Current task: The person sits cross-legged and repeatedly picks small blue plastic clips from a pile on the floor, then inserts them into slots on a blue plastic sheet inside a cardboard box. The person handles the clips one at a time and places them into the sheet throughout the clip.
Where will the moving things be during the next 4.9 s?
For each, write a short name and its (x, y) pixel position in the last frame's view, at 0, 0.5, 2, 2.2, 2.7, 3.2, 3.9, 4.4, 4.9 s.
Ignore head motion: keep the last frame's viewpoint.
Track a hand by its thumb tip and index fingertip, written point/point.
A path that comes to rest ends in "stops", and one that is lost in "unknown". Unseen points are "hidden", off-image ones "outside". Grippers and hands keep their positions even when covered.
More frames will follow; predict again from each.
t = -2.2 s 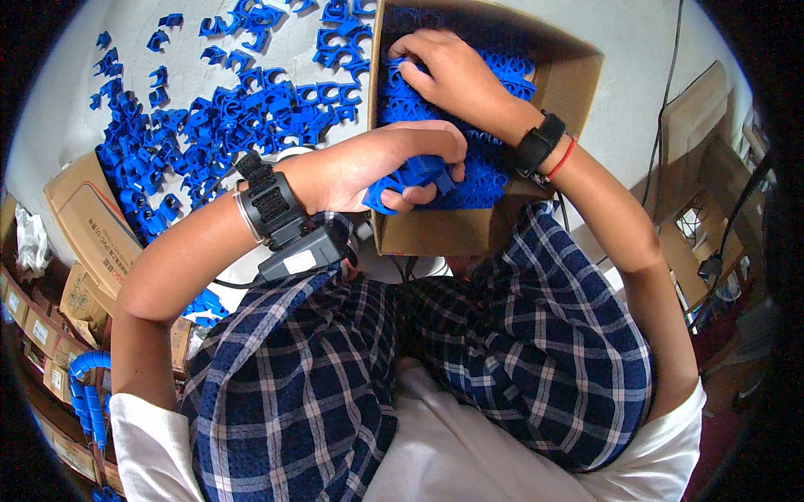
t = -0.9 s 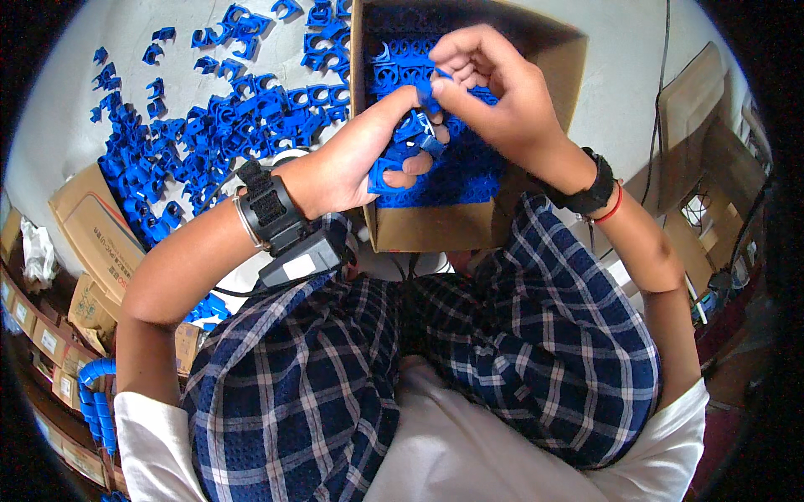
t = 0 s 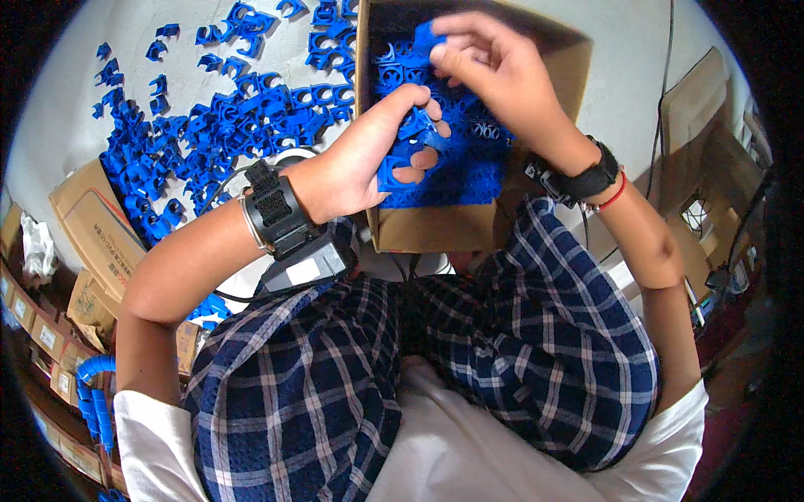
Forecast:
blue plastic clip: (427, 41) (420, 52) (422, 61) (422, 61) (419, 57) (416, 54) stops
left hand: (424, 88)/(439, 113) (433, 98)/(446, 125) (440, 99)/(451, 126) stops
right hand: (434, 57)/(430, 33) (416, 60)/(415, 39) (420, 69)/(413, 52) (421, 68)/(411, 49) (428, 70)/(416, 46) (421, 71)/(414, 44) (425, 66)/(419, 53) (418, 65)/(413, 40) (407, 69)/(404, 29)

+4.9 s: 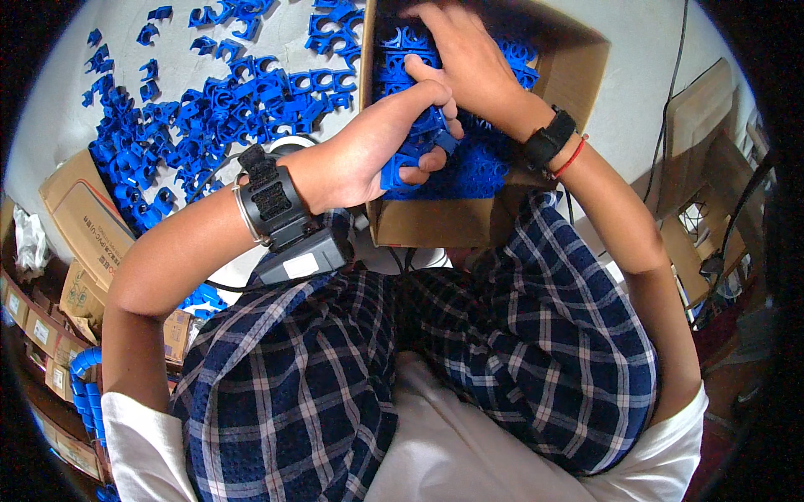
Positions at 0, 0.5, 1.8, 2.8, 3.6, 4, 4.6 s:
blue plastic clip: (418, 40) (415, 39) (428, 41) (446, 31) (446, 39) stops
left hand: (448, 86)/(456, 113) (448, 88)/(456, 115) (434, 69)/(451, 108) (429, 71)/(446, 138) (438, 75)/(450, 134) stops
right hand: (411, 55)/(409, 14) (400, 48)/(398, 20) (438, 51)/(426, 39) (452, 39)/(451, 28) (451, 58)/(453, 42) (455, 53)/(457, 51) (450, 50)/(450, 43)

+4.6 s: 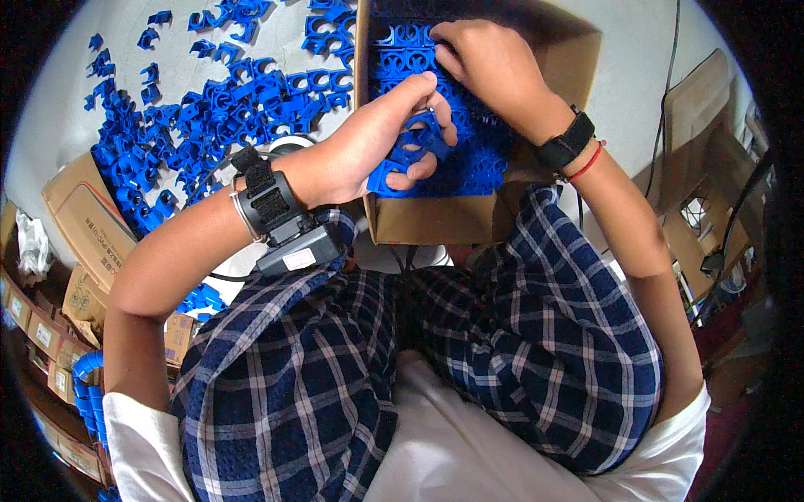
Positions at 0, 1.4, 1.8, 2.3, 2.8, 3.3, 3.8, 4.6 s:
blue plastic clip: hidden hidden (438, 136) (437, 155) (459, 126) (461, 41) stops
left hand: (432, 70)/(446, 125) (430, 69)/(448, 123) (421, 62)/(453, 117) (437, 76)/(432, 138) (443, 105)/(445, 155) (436, 95)/(465, 130) (439, 95)/(466, 134) (439, 101)/(466, 136)
right hand: (444, 47)/(444, 41) (444, 52)/(439, 30) (476, 91)/(439, 79) (461, 145)/(445, 134) (475, 127)/(473, 117) (467, 42)/(464, 32) (466, 52)/(462, 35) (472, 48)/(471, 41)

